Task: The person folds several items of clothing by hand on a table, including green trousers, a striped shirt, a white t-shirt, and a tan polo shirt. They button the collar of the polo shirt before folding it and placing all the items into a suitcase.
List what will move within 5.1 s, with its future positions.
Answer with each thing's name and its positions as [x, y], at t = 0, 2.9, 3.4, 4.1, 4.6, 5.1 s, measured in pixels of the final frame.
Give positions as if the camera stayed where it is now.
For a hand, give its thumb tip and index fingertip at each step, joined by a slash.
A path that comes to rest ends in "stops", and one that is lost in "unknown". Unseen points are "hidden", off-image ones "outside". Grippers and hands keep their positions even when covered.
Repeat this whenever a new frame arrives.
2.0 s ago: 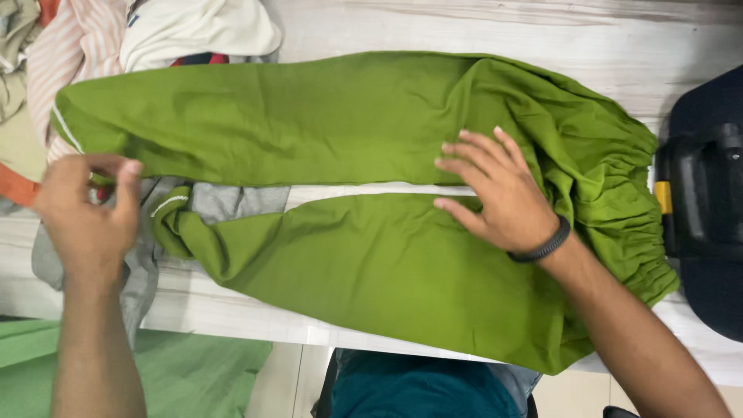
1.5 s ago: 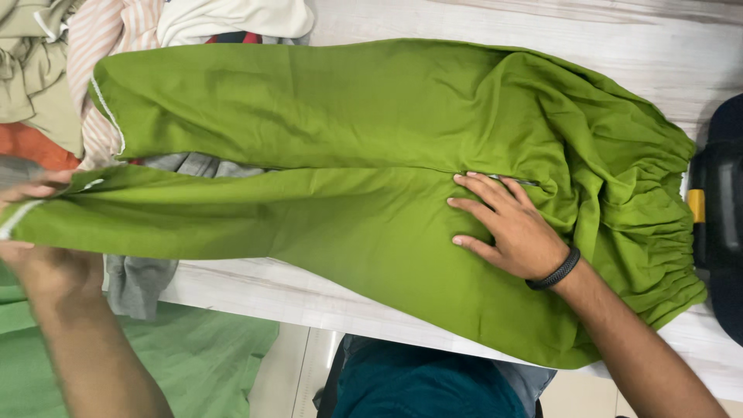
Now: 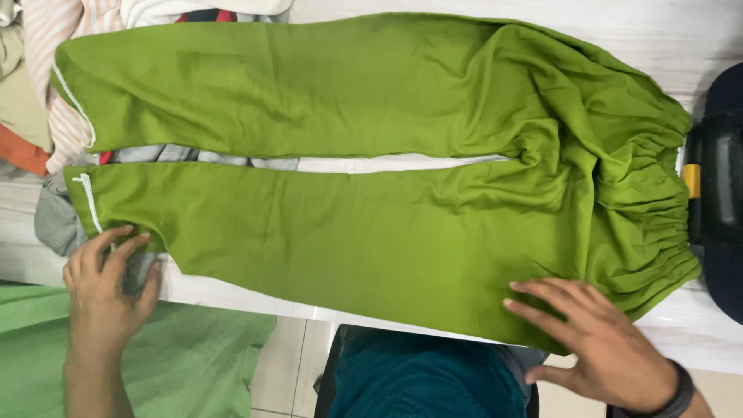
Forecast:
green trousers: [412, 203] [357, 103] [434, 112] [484, 106] [516, 179] [506, 177]
left hand: [151, 274]/[140, 248] outside [385, 155]/[389, 117] [377, 184]/[379, 149] [439, 312]/[469, 265] [411, 280]/[429, 264]
right hand: [540, 340]/[536, 312] [499, 110]/[509, 78] [540, 70]/[472, 79] [585, 144]/[634, 104] [530, 224]/[522, 187] [517, 295]/[509, 237]

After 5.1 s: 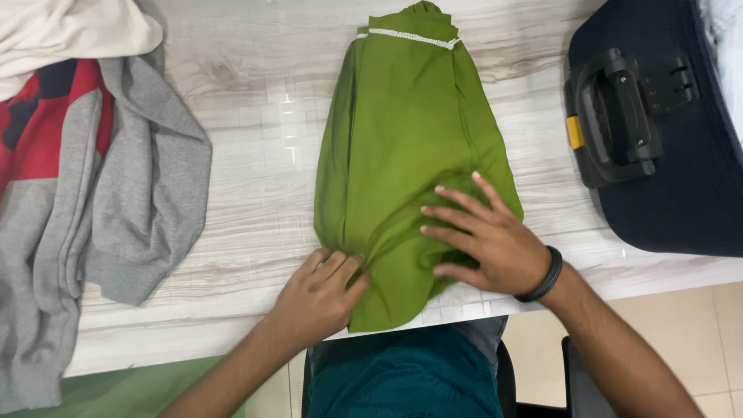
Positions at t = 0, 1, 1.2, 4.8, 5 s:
green trousers: [412, 174] [414, 170] [432, 214] hidden hidden
left hand: [351, 292]/[363, 271] [372, 245]/[370, 232] [371, 223]/[371, 210] outside unknown
right hand: [448, 279]/[428, 228] [479, 243]/[473, 225] [510, 225]/[501, 206] [303, 200]/[280, 147] [150, 166]/[98, 42]

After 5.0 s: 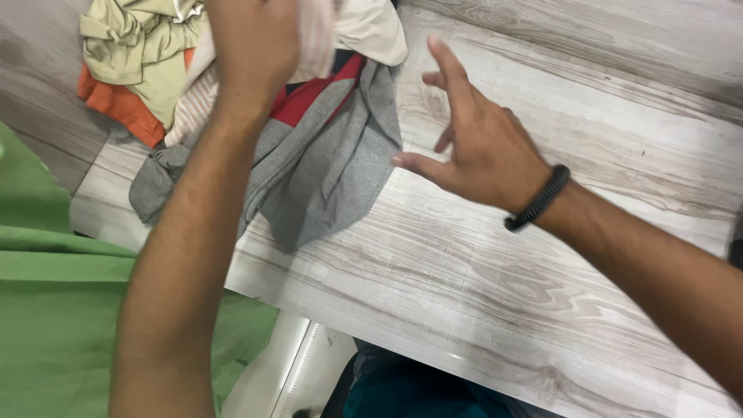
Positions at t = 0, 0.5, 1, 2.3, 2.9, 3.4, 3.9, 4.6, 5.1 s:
peach and white striped shirt: [319, 50] [499, 92] [410, 134] [617, 149] [607, 124] [459, 259] [459, 210] [480, 214] [440, 142]
right hand: [399, 154]/[420, 69] outside [507, 284]/[513, 210] [566, 254]/[588, 215] [629, 235]/[620, 220] outside [681, 204]/[712, 182] outside [611, 245]/[666, 180]

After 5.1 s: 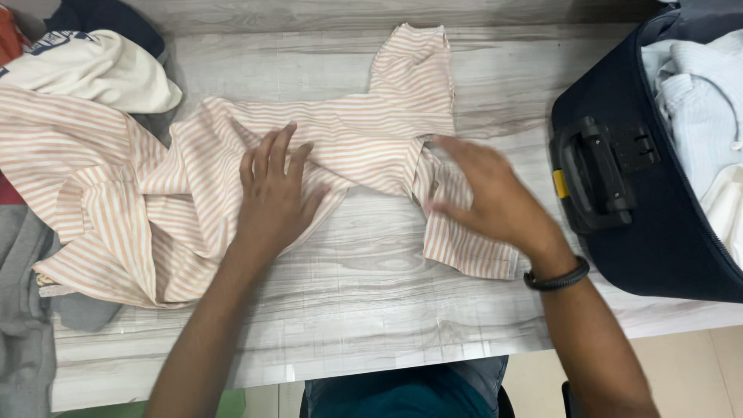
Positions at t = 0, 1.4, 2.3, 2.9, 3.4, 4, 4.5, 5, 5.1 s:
peach and white striped shirt: [238, 174] [281, 176] [299, 191] [324, 207] [338, 236] [324, 204] [300, 205] stops
left hand: [322, 184]/[299, 138] [256, 225]/[261, 219] [245, 176]/[235, 179] [225, 186]/[205, 160] [213, 186]/[179, 149] [86, 151]/[55, 130] [145, 307]/[141, 292] [199, 353]/[164, 308] [201, 341]/[186, 305]
right hand: [432, 207]/[444, 135] [471, 199]/[472, 192] [459, 234]/[459, 213] [464, 223]/[458, 214] [427, 206]/[432, 173] [429, 151]/[437, 127] [471, 230]/[465, 222] [469, 270]/[461, 230] [487, 256]/[477, 230]

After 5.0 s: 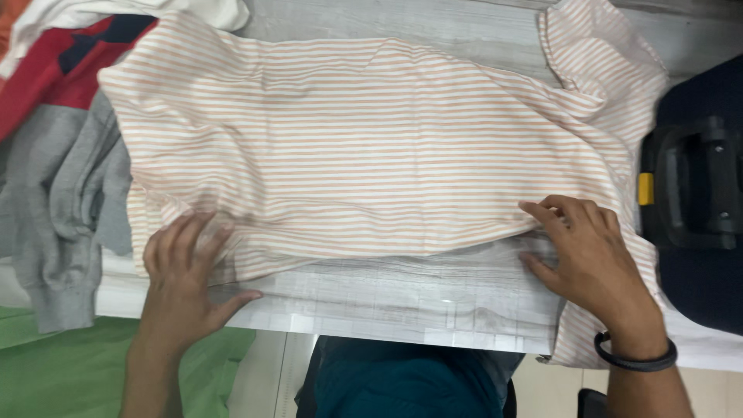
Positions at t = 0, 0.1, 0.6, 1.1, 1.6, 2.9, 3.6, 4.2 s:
peach and white striped shirt: [371, 157] [366, 156] [361, 177] [362, 176] [343, 130] [338, 169] [325, 170] [315, 170]
left hand: [243, 286]/[215, 238] [246, 275]/[235, 238] [115, 267]/[119, 252] [350, 179]/[340, 127] [320, 124]/[303, 74] [470, 262]/[480, 226] [452, 271]/[470, 236] [462, 264]/[455, 248]
right hand: [531, 255]/[532, 211] [554, 244]/[550, 214] [564, 301]/[542, 249] [463, 179]/[468, 127] [531, 250]/[545, 193] [594, 140]/[603, 122] [613, 96]/[639, 89] [547, 207]/[561, 177]

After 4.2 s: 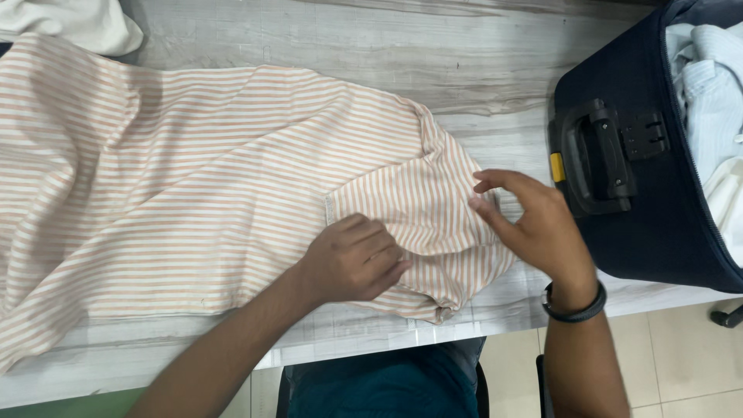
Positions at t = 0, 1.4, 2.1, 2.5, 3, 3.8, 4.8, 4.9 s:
peach and white striped shirt: [238, 192] [315, 172] [239, 189] [240, 191] [261, 189] [307, 183] [308, 173] [308, 173]
left hand: [401, 268]/[393, 254] [405, 188]/[426, 149] [124, 269]/[145, 247] [139, 270]/[153, 269] [229, 332]/[214, 287] [136, 157]/[122, 109] [294, 248]/[291, 189] [285, 238]/[285, 178]
right hand: [470, 206]/[479, 176] [494, 122]/[523, 49] [368, 257]/[363, 223] [347, 298]/[345, 273] [409, 294]/[403, 271] [451, 134]/[467, 96] [361, 215]/[368, 159] [362, 214]/[369, 161]

